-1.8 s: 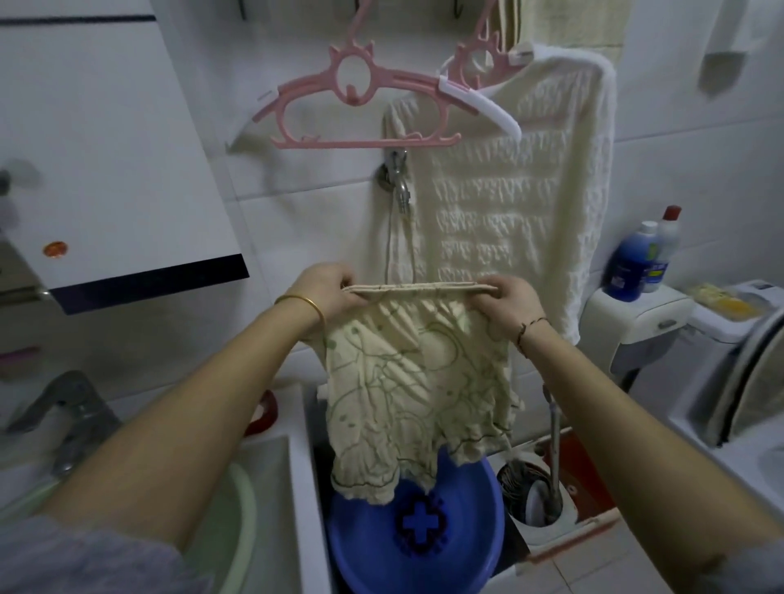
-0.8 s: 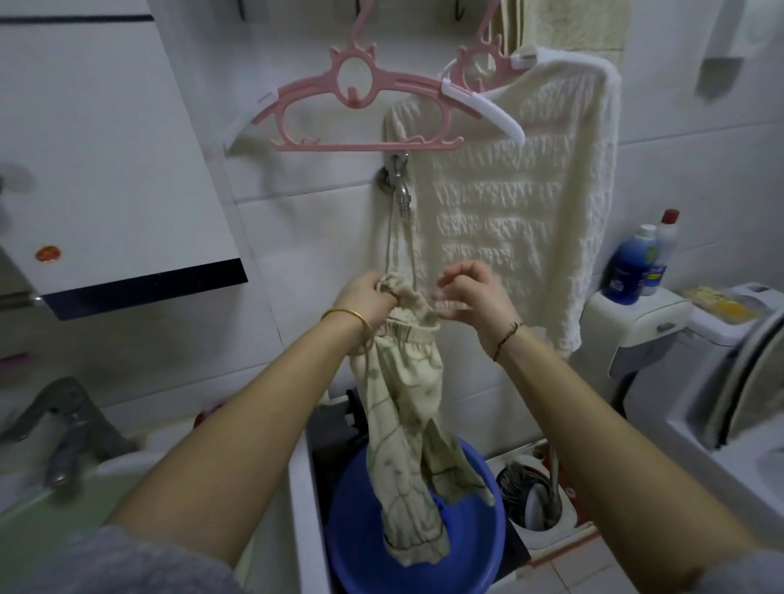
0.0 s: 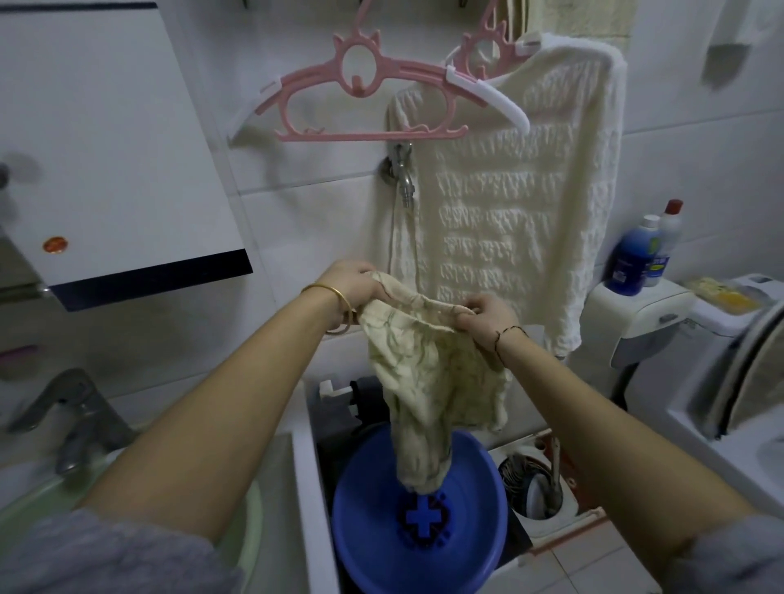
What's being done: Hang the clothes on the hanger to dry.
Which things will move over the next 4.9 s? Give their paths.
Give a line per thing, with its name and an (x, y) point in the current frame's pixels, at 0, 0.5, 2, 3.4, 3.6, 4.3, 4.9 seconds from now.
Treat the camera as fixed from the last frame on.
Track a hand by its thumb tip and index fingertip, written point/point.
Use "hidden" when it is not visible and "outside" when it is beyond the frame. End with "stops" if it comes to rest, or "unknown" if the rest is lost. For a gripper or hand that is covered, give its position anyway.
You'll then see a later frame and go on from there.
pale yellow patterned shorts: (429, 374) (408, 410) (425, 415) (400, 382) (390, 382) (412, 394) (399, 397)
pink hanger with white tips: (365, 86) (365, 86) (365, 86) (363, 67) (380, 55) (436, 216) (441, 295)
left hand: (387, 303)/(388, 287) (375, 314)/(393, 296) (342, 298)/(344, 303) (382, 240)/(383, 241) (386, 238)/(387, 238) (382, 251)/(396, 248) (362, 245)/(370, 240)
right hand: (454, 315)/(455, 321) (470, 340)/(462, 374) (498, 307)/(480, 311) (453, 77)/(448, 88) (459, 108)/(463, 112) (432, 292)/(430, 288) (448, 356)/(438, 335)

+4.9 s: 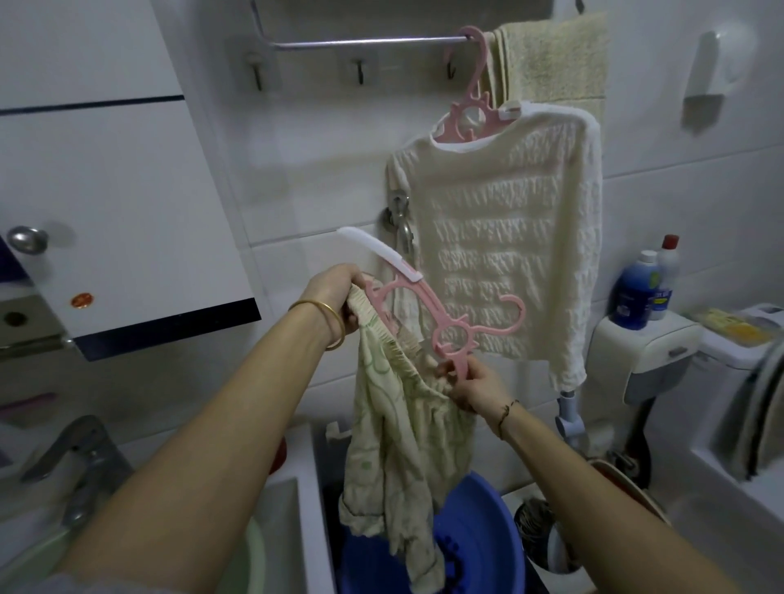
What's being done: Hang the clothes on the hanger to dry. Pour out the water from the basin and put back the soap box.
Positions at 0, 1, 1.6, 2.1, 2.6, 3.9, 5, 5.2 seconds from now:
pale yellow patterned shorts: (402, 441) (443, 436) (452, 430) (463, 435) (430, 414) (436, 300) (377, 309) (377, 309)
pink hanger with white tips: (441, 337) (456, 321) (438, 326) (451, 315) (421, 282) (375, 139) (395, 131) hidden
left hand: (363, 292)/(370, 287) (293, 311)/(304, 316) (331, 292)/(340, 297) (374, 321)/(380, 299) (359, 278)/(354, 279) (330, 189)/(331, 162) (269, 448)/(282, 429) (132, 564)/(151, 550)
right hand: (450, 397)/(440, 377) (471, 307)/(466, 313) (452, 316)/(447, 318) (466, 307)/(457, 319) (468, 330)/(473, 306) (430, 136)/(415, 135) (312, 440)/(295, 422) (230, 553)/(225, 515)

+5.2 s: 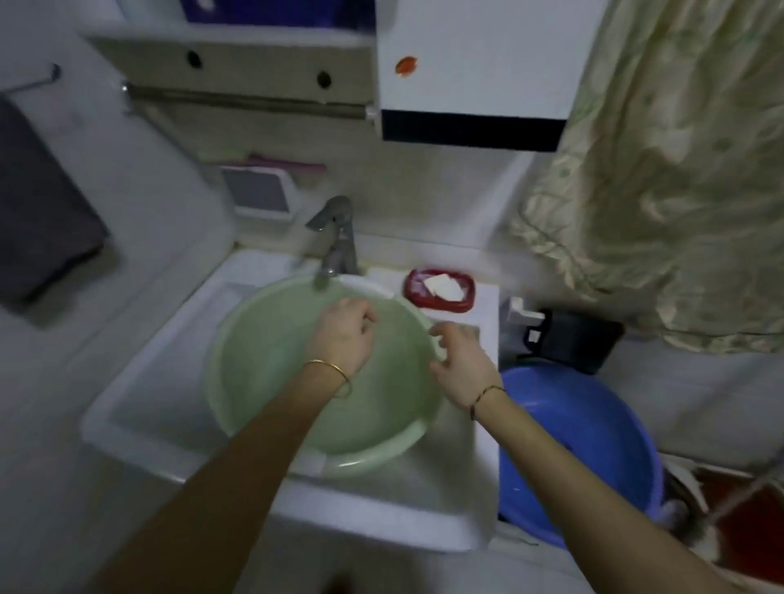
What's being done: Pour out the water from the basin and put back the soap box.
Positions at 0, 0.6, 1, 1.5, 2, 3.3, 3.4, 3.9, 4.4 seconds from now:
light green plastic basin: (325, 374) (309, 372) (302, 372) (311, 372) (312, 368) (323, 369) (321, 372) (318, 376) (309, 372)
left hand: (369, 327)/(376, 325) (219, 363)/(210, 337) (217, 398)/(202, 373) (218, 409)/(224, 378) (231, 396)/(240, 368) (267, 397)/(276, 376) (271, 399)/(279, 376) (281, 403)/(287, 377) (281, 394)/(288, 372)
right hand: (432, 359)/(432, 329) (415, 397)/(436, 377) (400, 370)/(421, 341) (395, 357)/(424, 321) (400, 341)/(427, 296) (345, 295)/(353, 263) (344, 296)/(352, 263) (339, 301)/(349, 261) (385, 305)/(426, 282)

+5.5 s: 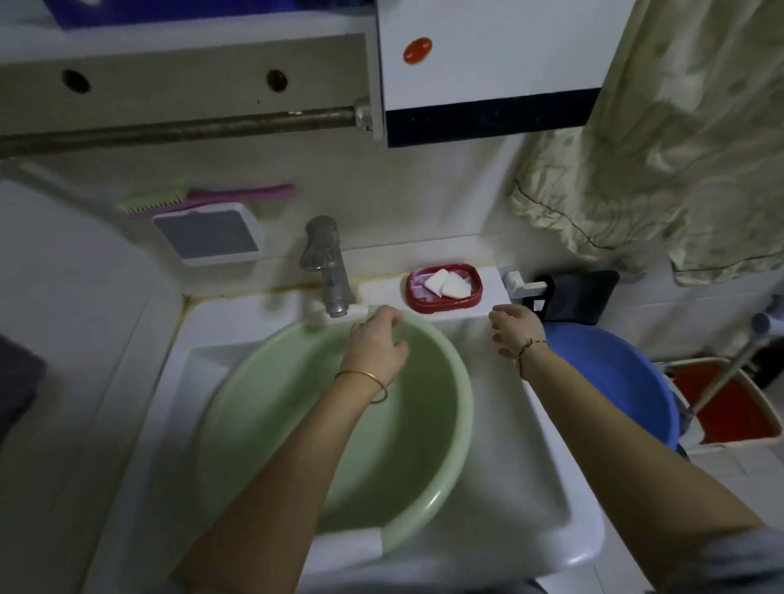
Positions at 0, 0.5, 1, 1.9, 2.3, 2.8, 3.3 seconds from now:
red soap box with white soap: (443, 287) (446, 280) (447, 283) (362, 236) (85, 87) outside outside
left hand: (396, 339)/(399, 316) (406, 298)/(397, 276) (427, 297)/(398, 269) (341, 263)/(287, 222) (47, 146)/outside outside outside
right hand: (491, 314)/(489, 309) (489, 299)/(482, 291) (481, 289)/(482, 301) (428, 241)/(429, 246) (196, 81)/(226, 94) outside/(58, 6) (51, 51)/(43, 24)

